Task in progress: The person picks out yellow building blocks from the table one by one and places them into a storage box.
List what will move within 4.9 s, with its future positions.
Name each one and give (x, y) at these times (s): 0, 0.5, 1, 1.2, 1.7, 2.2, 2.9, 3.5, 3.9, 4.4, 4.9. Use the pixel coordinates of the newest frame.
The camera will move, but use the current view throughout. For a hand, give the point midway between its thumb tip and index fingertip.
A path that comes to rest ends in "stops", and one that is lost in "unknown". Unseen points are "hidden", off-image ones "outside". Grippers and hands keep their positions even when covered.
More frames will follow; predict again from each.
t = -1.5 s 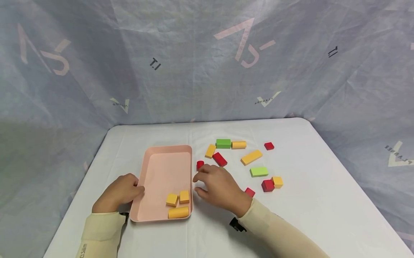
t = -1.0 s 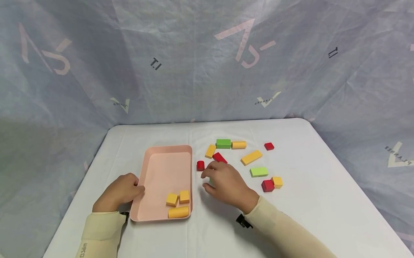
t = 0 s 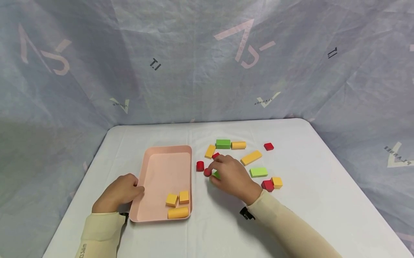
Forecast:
right hand: (210, 176) (214, 171) (216, 168) (216, 167) (218, 163) (222, 159) (227, 155) (230, 151) (232, 151) (233, 149) (233, 147)

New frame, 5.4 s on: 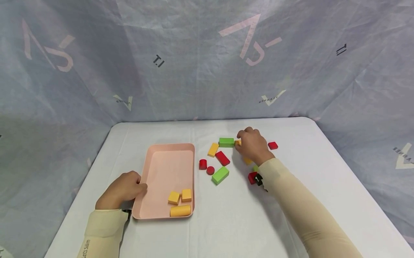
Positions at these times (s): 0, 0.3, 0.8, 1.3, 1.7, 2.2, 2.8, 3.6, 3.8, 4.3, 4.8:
yellow cylinder block: (238, 143) (238, 143) (238, 143) (238, 143) (238, 143) (236, 143) (236, 143) (239, 142) (238, 143) (235, 144) (228, 143)
right hand: (238, 142) (238, 141) (238, 140) (238, 142) (237, 142) (237, 145) (238, 145) (240, 144) (239, 144) (236, 145) (228, 145)

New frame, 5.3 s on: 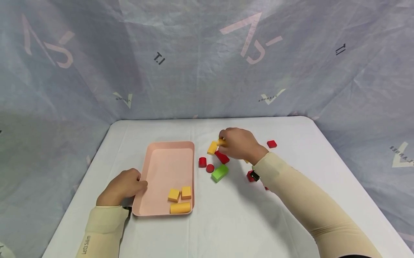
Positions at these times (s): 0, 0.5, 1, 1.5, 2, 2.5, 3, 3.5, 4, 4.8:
yellow cylinder block: (221, 143) (219, 143) (217, 143) (213, 146) (209, 151) (205, 155) (200, 158) (192, 161) (188, 164) (181, 175)
right hand: (221, 146) (221, 145) (216, 146) (210, 151) (206, 155) (202, 159) (197, 161) (191, 164) (188, 167) (179, 180)

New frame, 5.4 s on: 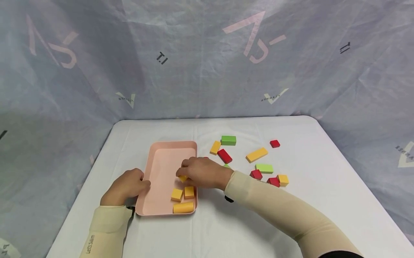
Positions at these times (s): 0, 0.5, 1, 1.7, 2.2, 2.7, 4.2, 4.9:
right hand: (182, 183) (184, 183) (186, 183) (185, 182) (187, 176) (191, 172) (201, 158) (205, 154)

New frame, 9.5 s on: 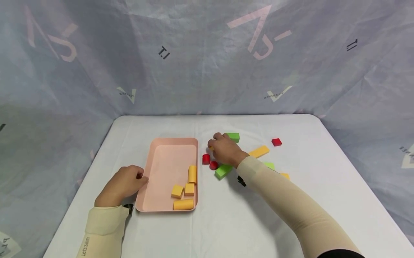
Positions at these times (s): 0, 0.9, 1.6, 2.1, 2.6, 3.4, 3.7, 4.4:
short flat yellow rectangular block: (213, 148) (206, 148) (199, 149) (198, 151) (193, 153) (188, 157) (186, 160) (182, 165)
right hand: (211, 150) (205, 150) (199, 150) (197, 151) (193, 153) (188, 159) (187, 161) (183, 165)

